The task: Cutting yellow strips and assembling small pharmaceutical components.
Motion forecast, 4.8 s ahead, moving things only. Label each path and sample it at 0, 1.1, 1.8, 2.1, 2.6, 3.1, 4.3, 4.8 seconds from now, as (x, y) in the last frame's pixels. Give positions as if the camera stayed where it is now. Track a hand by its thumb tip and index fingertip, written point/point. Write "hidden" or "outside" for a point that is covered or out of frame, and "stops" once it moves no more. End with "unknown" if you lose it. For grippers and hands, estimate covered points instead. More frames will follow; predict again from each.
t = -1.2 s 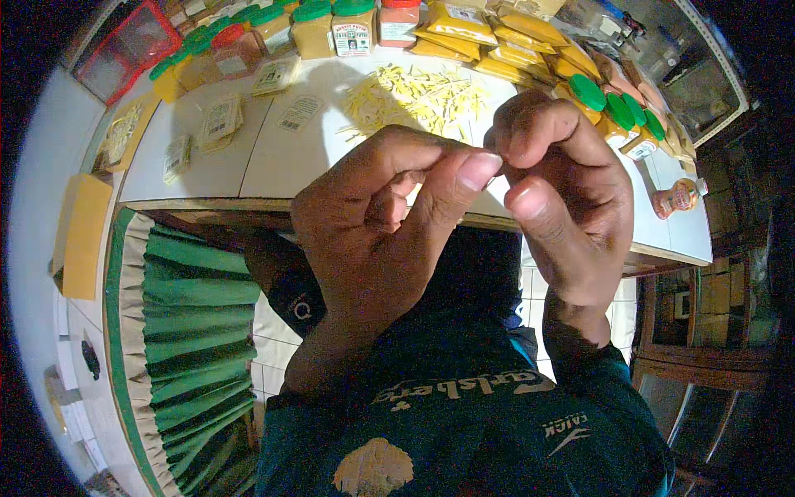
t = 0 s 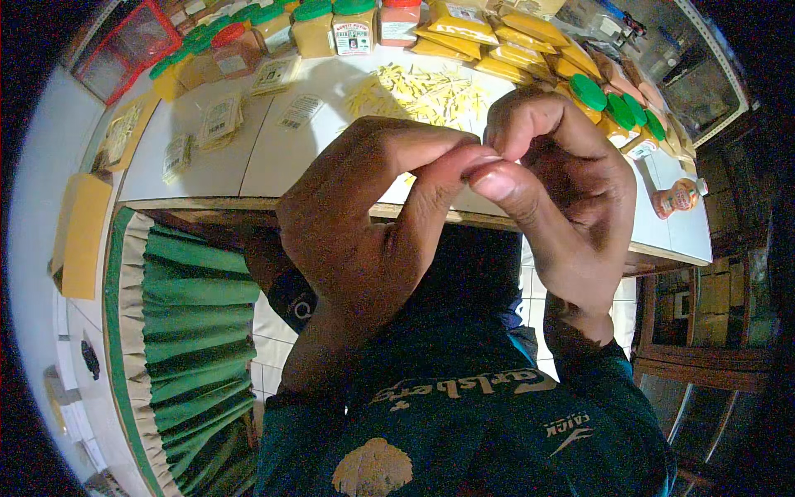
small yellow paper strip: (494, 159) (441, 148) (384, 122) (376, 118) hidden hidden hidden hidden
left hand: (463, 152)/(457, 143) (470, 162)/(450, 110) (377, 128)/(379, 118) (373, 124)/(380, 114) (382, 110)/(389, 97) (476, 155)/(476, 132) (495, 131)/(514, 118) (497, 124)/(514, 112)
right hand: (473, 195)/(504, 158) (521, 135)/(479, 140) (484, 106)/(489, 114) (488, 104)/(484, 109) (520, 104)/(523, 117) (537, 133)/(528, 136) (487, 164)/(502, 140) (488, 156)/(501, 135)

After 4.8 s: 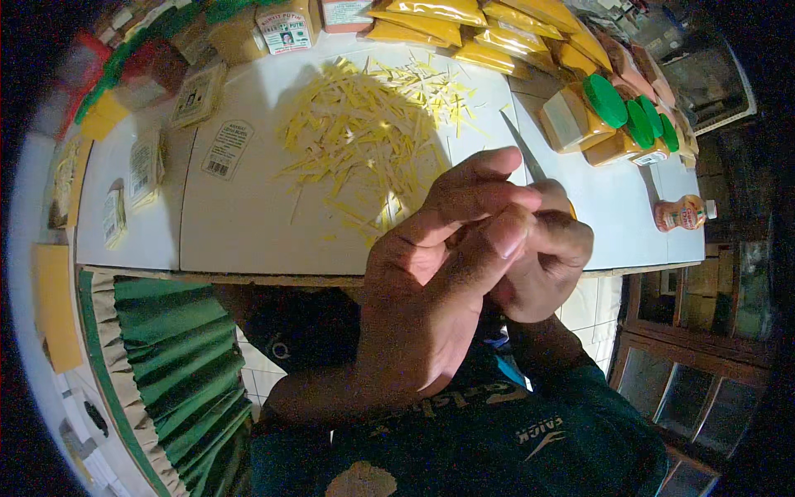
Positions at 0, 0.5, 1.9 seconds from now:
left hand: (498, 239)/(527, 194) (504, 253)/(548, 219) (477, 299)/(478, 251)
right hand: (476, 252)/(500, 226) (484, 252)/(508, 240) (547, 257)/(536, 261)

